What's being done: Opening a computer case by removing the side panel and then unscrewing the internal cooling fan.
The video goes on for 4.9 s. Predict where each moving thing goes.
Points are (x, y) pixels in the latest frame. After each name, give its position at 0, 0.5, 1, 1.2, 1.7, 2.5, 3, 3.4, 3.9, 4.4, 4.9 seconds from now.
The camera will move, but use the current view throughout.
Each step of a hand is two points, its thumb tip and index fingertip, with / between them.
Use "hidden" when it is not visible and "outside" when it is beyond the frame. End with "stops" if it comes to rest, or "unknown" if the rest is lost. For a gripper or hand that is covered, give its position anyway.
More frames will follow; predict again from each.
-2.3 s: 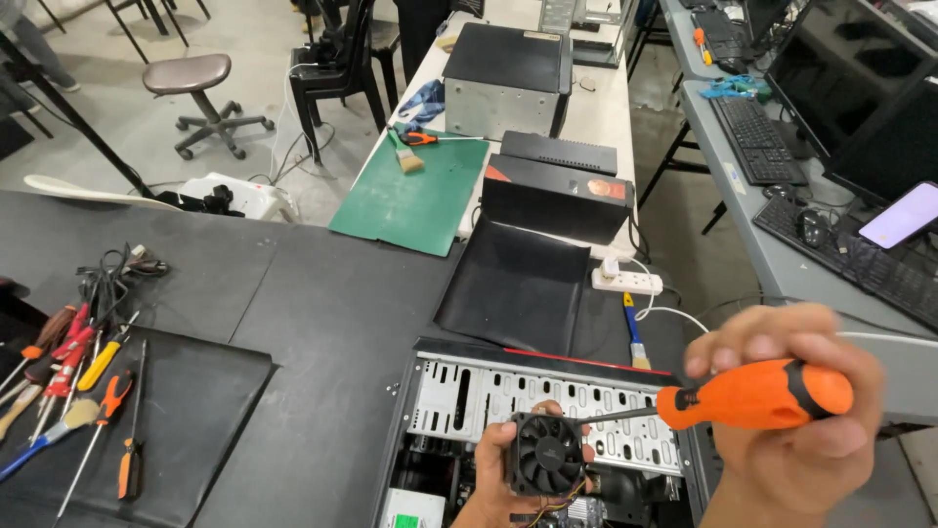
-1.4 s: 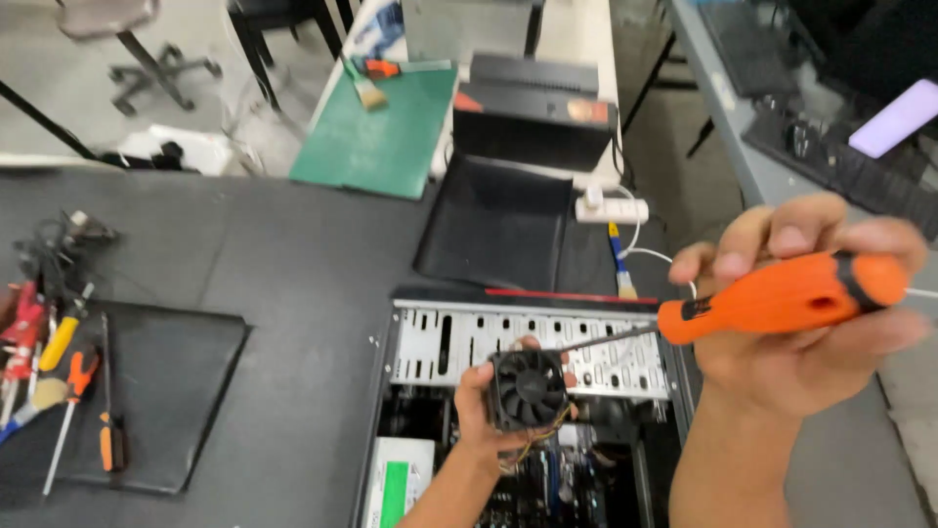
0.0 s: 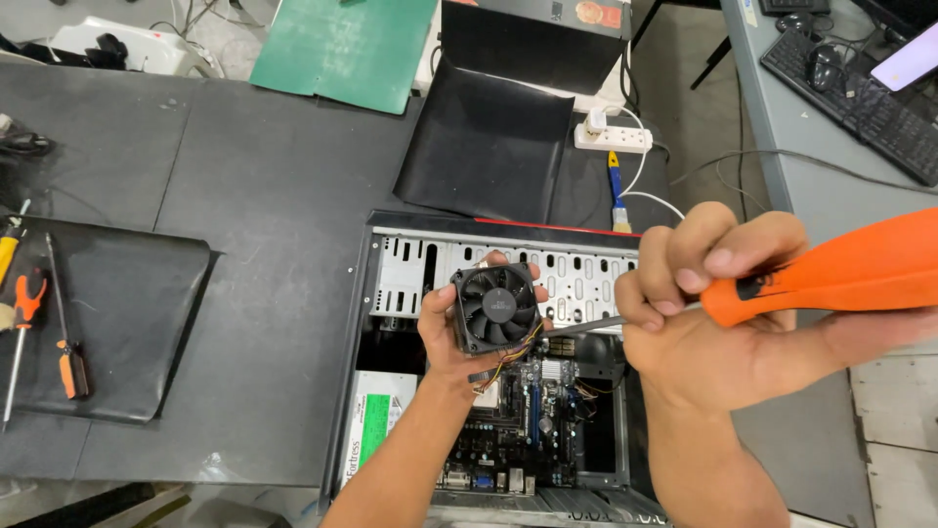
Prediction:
large orange-handled screwdriver: (762, 292) (762, 282) (750, 297) (772, 325) (744, 271) (705, 259) (692, 281) (725, 332) (738, 362) (771, 391) (795, 392)
black cooling fan with heatsink: (497, 307) (501, 310) (496, 311) (498, 306) (499, 307) (478, 297) (465, 300) (467, 303) (474, 308) (486, 316) (504, 319)
left hand: (454, 289)/(498, 267) (462, 291)/(498, 271) (458, 292)/(495, 270) (461, 290)/(497, 270) (462, 289)/(497, 270) (441, 283)/(473, 262) (427, 284)/(459, 260) (423, 291)/(465, 261) (431, 297)/(470, 263) (447, 297)/(493, 271) (469, 297)/(508, 280)
right hand: (904, 345)/(717, 278) (849, 327)/(701, 268) (843, 345)/(713, 262) (824, 349)/(892, 173) (776, 234)/outside (829, 239)/(869, 171) (858, 259)/(869, 210) outside/(935, 310) outside/(931, 388) outside outside/(916, 350)

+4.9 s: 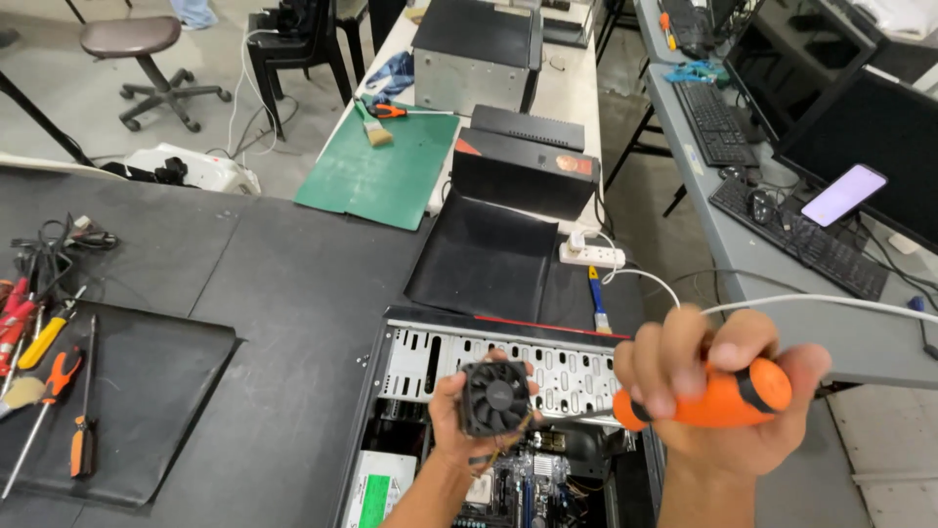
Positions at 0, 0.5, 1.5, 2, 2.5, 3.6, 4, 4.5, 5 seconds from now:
large orange-handled screwdriver: (674, 405) (712, 407) (645, 382) (607, 388) (579, 370) (521, 413) (570, 399) (550, 398) (518, 397)
black cooling fan with heatsink: (497, 397) (514, 414) (473, 411) (433, 407) (417, 406) (451, 444) (456, 449) stops
left hand: (467, 376)/(501, 363) (485, 385)/(521, 378) (441, 389)/(475, 375) (398, 387)/(441, 372) (378, 390)/(421, 370) (423, 423)/(455, 403) (428, 428)/(459, 409) stops
right hand: (815, 352)/(721, 368) (842, 371)/(716, 348) (571, 392)/(615, 361) (532, 411)/(577, 353) (529, 401)/(549, 345) (523, 439)/(541, 336) (621, 456)/(658, 332) (590, 447)/(623, 322) (570, 454)/(574, 316)

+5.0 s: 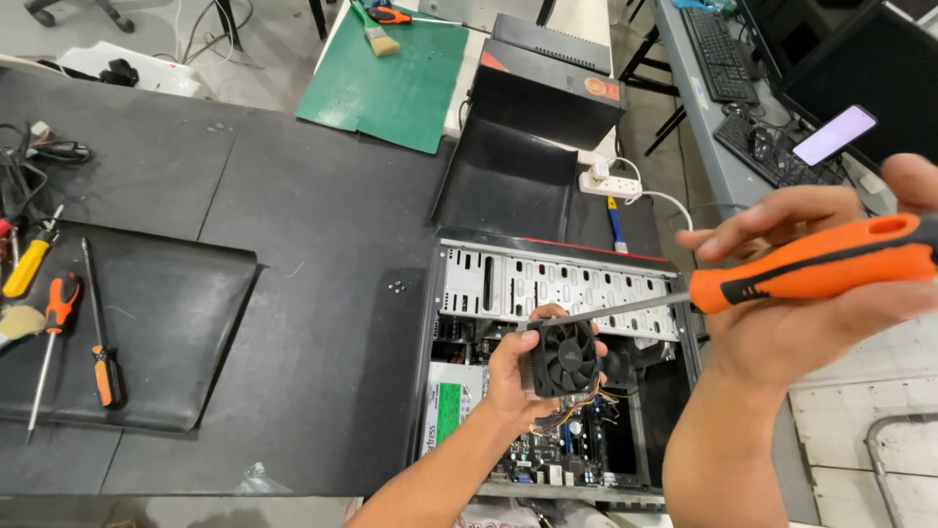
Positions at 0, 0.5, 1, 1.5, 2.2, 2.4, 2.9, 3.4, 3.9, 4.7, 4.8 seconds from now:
large orange-handled screwdriver: (747, 282) (741, 263) (752, 267) (735, 258) (687, 217) (677, 227) (703, 259) (730, 255) (698, 251) (705, 245) (708, 239)
left hand: (538, 335)/(560, 323) (537, 336)/(557, 320) (543, 337)/(570, 326) (541, 336)/(575, 332) (532, 328)/(566, 322) (521, 320)/(556, 308) (530, 327)/(565, 314) (525, 329)/(564, 320) (527, 327)/(562, 316) (547, 338)/(574, 329) (547, 339)/(575, 330)
right hand: (904, 310)/(785, 207) (860, 236)/(907, 175) (899, 267)/(846, 188) (839, 238)/(782, 181) (687, 228)/(656, 210) (619, 257)/(637, 214) (656, 232)/(653, 213) (657, 281)/(633, 274) (622, 285)/(628, 253) (683, 264)/(663, 256) (700, 259)/(670, 252)

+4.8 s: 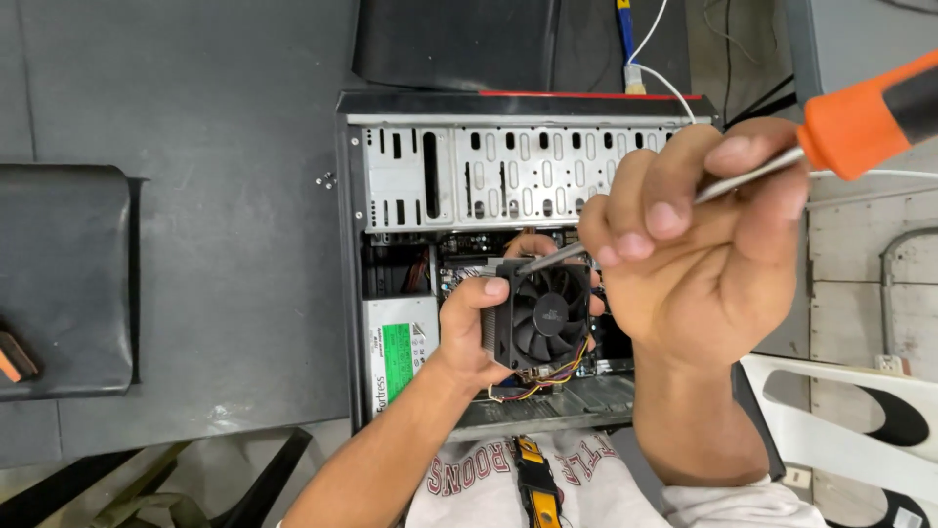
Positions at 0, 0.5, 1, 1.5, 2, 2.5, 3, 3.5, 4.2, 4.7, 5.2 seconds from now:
large orange-handled screwdriver: (821, 142) (819, 307) (779, 425) (776, 329) (850, 330) (887, 344) (863, 293) (917, 193) outside (526, 272) (593, 267)
black cooling fan with heatsink: (544, 312) (528, 301) (507, 285) (511, 294) (503, 298) (491, 293) (489, 297) (503, 311) (506, 309) (513, 287) (543, 322)
left hand: (505, 287)/(550, 260) (482, 274)/(531, 246) (458, 261)/(505, 236) (461, 267)/(510, 244) (452, 269)/(503, 245) (432, 269)/(489, 243) (432, 272)/(487, 247) (447, 284)/(507, 255) (453, 280)/(508, 255) (437, 237)/(516, 223) (472, 237)/(537, 247)
right hand: (789, 188)/(722, 174) (784, 344)/(697, 340) (660, 415)/(619, 368) (651, 373)/(607, 329) (713, 361)/(693, 286) (752, 353)/(754, 289) (708, 331)/(756, 233) (770, 239)/(770, 204) (800, 219)/(816, 126) (526, 408)/(530, 239) (572, 320)/(574, 232)

